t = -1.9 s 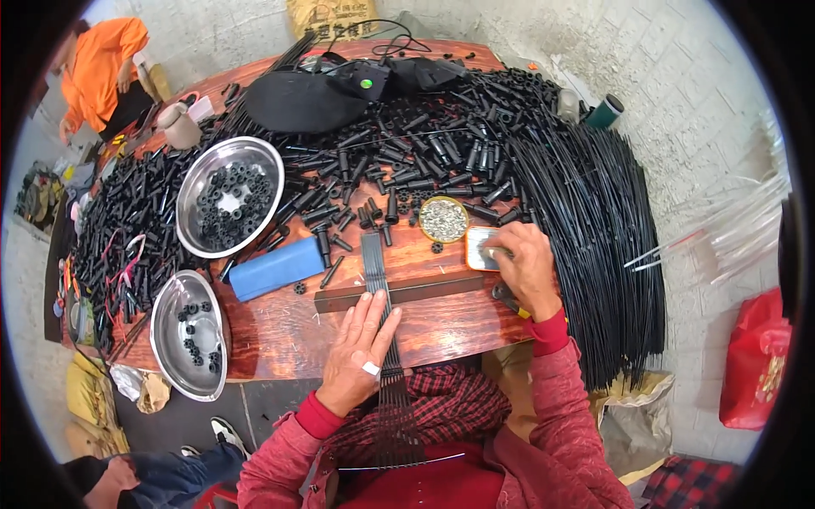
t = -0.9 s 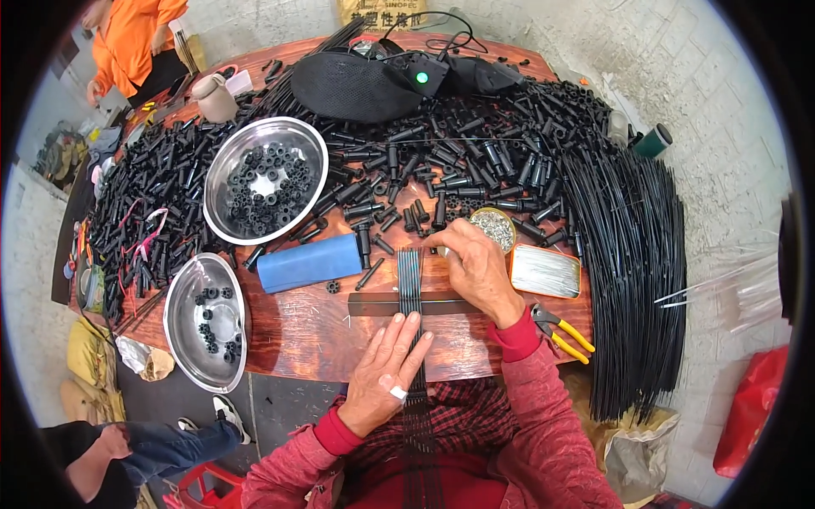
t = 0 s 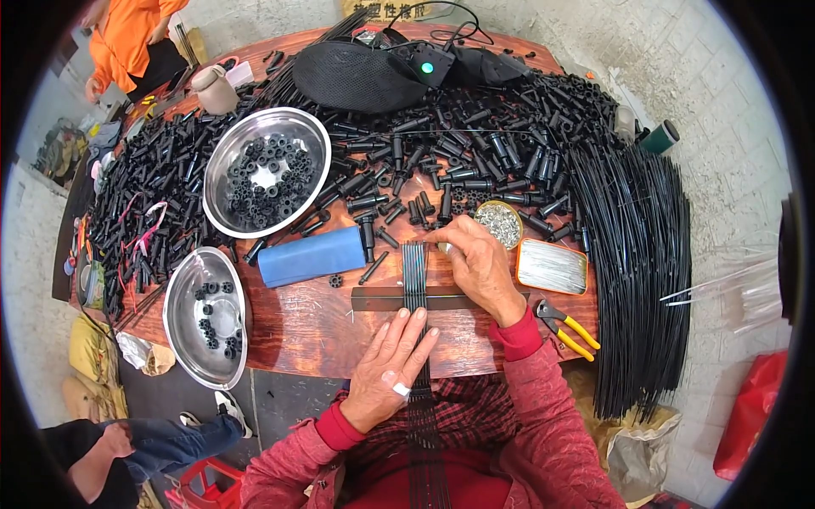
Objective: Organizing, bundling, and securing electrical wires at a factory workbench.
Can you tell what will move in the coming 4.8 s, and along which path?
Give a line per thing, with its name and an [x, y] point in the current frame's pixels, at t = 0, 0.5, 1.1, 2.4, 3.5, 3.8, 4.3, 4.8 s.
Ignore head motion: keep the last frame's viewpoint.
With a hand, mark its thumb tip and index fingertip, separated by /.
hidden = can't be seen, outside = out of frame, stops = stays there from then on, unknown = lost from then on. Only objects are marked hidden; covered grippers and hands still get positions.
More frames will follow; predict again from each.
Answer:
bundle of thin black ribs: [420, 388] [421, 388] hidden [422, 392] [418, 435] stops
thin silver wire: [430, 243] [427, 244] [426, 243] [419, 292] stops
thin silver wire: hidden hidden hidden hidden hidden hidden [552, 249] [541, 236]
right hand: [450, 247]/[436, 237] [449, 245]/[434, 236] [444, 247]/[432, 237] [453, 249]/[427, 229] [546, 266]/[547, 261] [550, 262]/[551, 254] [566, 246]/[560, 244] [555, 244]/[547, 237]

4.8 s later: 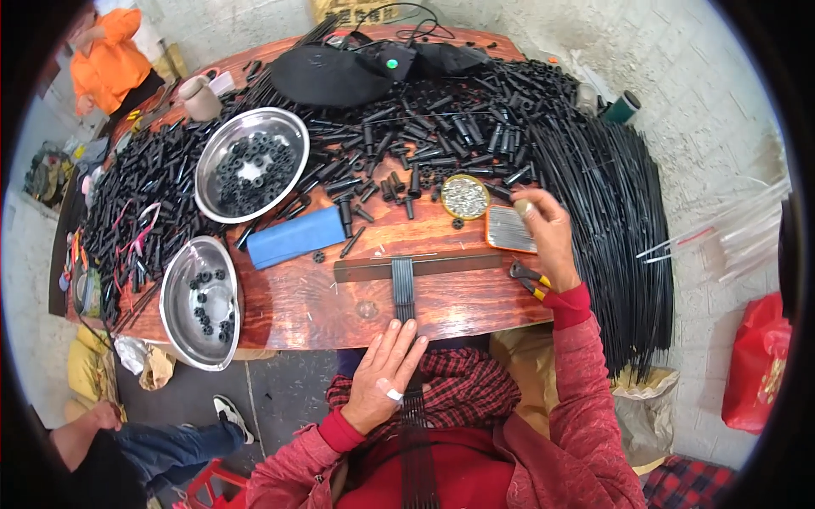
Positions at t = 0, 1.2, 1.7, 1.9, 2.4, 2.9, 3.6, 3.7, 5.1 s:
bundle of thin black ribs: [413, 407] [413, 401] [413, 402] [414, 402] hidden hidden [415, 392] [415, 392] [532, 324]
thin silver wire: [504, 201] [410, 253] [400, 258] [401, 258] [399, 259] [397, 257] [402, 259] [403, 258] hidden
right hand: [518, 206]/[510, 202] [425, 251]/[421, 247] [425, 250]/[414, 245] [424, 250]/[414, 245] [418, 251]/[411, 246] [416, 250]/[407, 245] [440, 441]/[403, 427] [437, 437]/[403, 426] [558, 270]/[554, 267]

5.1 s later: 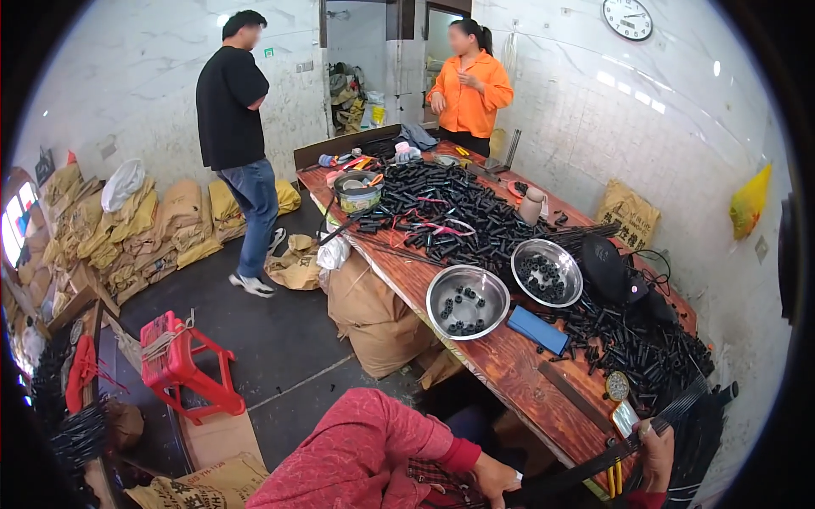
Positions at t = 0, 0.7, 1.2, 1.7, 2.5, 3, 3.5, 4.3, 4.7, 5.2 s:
bundle of thin black ribs: [609, 458] [487, 489] [524, 454] [617, 385] [559, 435] [561, 435] [498, 490] outside stops
thin silver wire: hidden [443, 465] [502, 419] [525, 414] [564, 405] [565, 405] [558, 424] [546, 451] stops
thin silver wire: hidden [452, 469] [508, 425] [532, 417] [571, 402] [571, 402] [565, 420] [555, 445] stops
left hand: outside/[495, 503] [455, 476]/[452, 479] [483, 479]/[497, 481] [617, 404]/[629, 376] [580, 423]/[576, 431] [579, 404]/[577, 429] [556, 443]/[551, 453] [544, 434]/[548, 428] [548, 437]/[552, 435] [541, 439]/[544, 434]
right hand: [647, 425]/[641, 431] [484, 488]/[479, 495] [524, 450]/[516, 463] [600, 402]/[590, 390] [610, 411]/[604, 402] [597, 394]/[586, 399] outside [517, 470]/[507, 466] [514, 468]/[504, 465] [531, 459]/[522, 454]

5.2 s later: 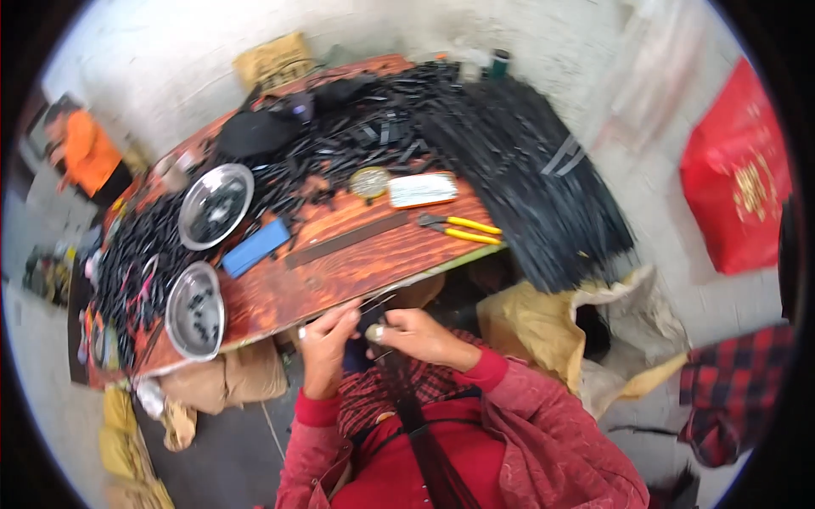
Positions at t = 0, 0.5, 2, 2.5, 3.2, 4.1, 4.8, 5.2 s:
bundle of thin black ribs: [410, 414] [415, 417] [406, 359] [417, 364] [418, 387] [408, 413] stops
thin silver wire: [376, 304] [377, 304] [377, 292] [380, 289] [379, 297] [365, 317] stops
thin silver wire: [373, 297] [373, 298] [379, 287] [381, 283] [380, 287] [369, 304] stops
black plastic tube fitting: hidden hidden hidden hidden [342, 263] [338, 313] stops
black plastic flanged tube: hidden hidden hidden [298, 176] [318, 269] [313, 317] stops
left hand: [356, 312]/[358, 301] [354, 311]/[357, 298] [336, 185]/[328, 182] [311, 182]/[311, 180] [337, 269]/[346, 261] [336, 322]/[347, 305] [334, 315]/[351, 303] [334, 317]/[346, 308]
right hand: [374, 332]/[367, 335] [372, 333]/[368, 332] [381, 312]/[384, 313] [386, 310]/[386, 310] [386, 321]/[387, 321] [370, 344]/[368, 339] stops

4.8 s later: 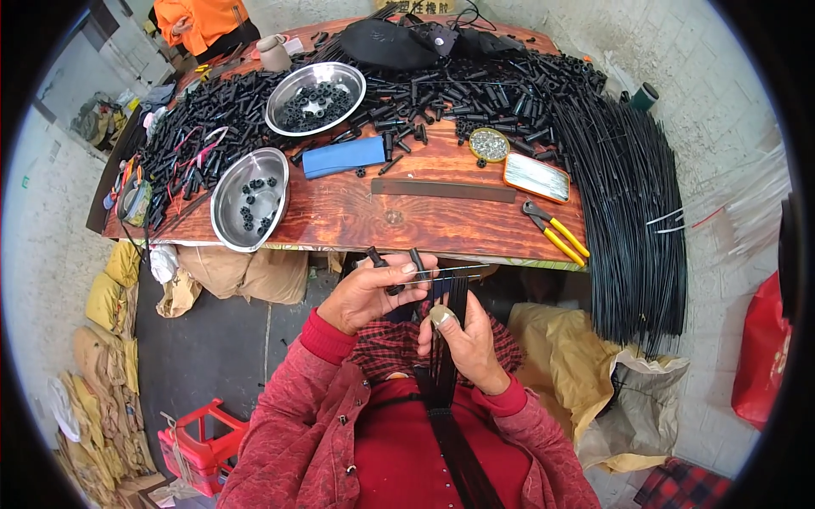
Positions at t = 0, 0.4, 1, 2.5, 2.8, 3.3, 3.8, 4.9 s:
thin silver wire: [452, 268] [451, 269] [447, 268] [443, 268] [442, 269] [445, 268] [442, 268] [420, 271]
black plastic flanged tube: [378, 261] [383, 259] [379, 254] [368, 278] [366, 275] [373, 276] [375, 274] [358, 277]
left hand: [409, 266]/[428, 260] [407, 267]/[421, 263] [408, 259]/[426, 247] [391, 280]/[419, 266] [391, 282]/[419, 265] [406, 279]/[424, 261] [416, 278]/[421, 260] [400, 278]/[404, 258]
right hand: [440, 310]/[436, 303] [438, 311]/[436, 304] [439, 310]/[436, 302] [436, 307]/[429, 298] [431, 309]/[427, 302] [434, 307]/[430, 298] [432, 306]/[424, 302] [424, 304]/[409, 315]

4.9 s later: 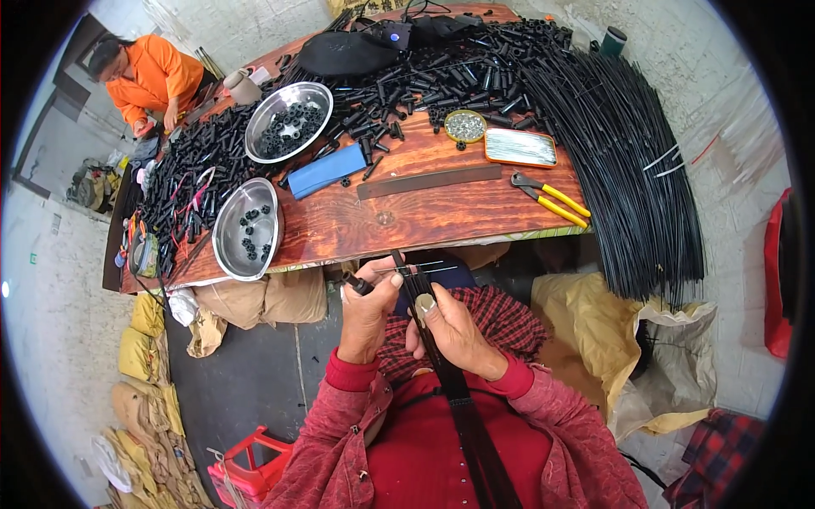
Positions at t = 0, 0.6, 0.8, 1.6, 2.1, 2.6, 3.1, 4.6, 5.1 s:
thin silver wire: [423, 272] [417, 272] [418, 271] [420, 274] [421, 274] [419, 269] [423, 267] [421, 266] [406, 273]
black plastic flanged tube: [358, 284] [356, 282] [361, 280] [355, 282] [356, 281] [361, 281] [371, 280] [364, 257] [369, 233]
left hand: [398, 276]/[399, 256] [393, 279]/[396, 261] [393, 279]/[397, 262] [394, 282]/[394, 267] [393, 280]/[394, 266] [395, 274]/[396, 262] [404, 275]/[405, 258] [390, 264]/[401, 261] [356, 227]/[379, 218]
right hand: [424, 298]/[415, 311] [430, 291]/[411, 307] [429, 292]/[410, 305] [427, 296]/[406, 307] [427, 298]/[409, 310] [427, 287]/[402, 283] [428, 280]/[406, 276] [425, 282]/[407, 275] [409, 291]/[391, 283]

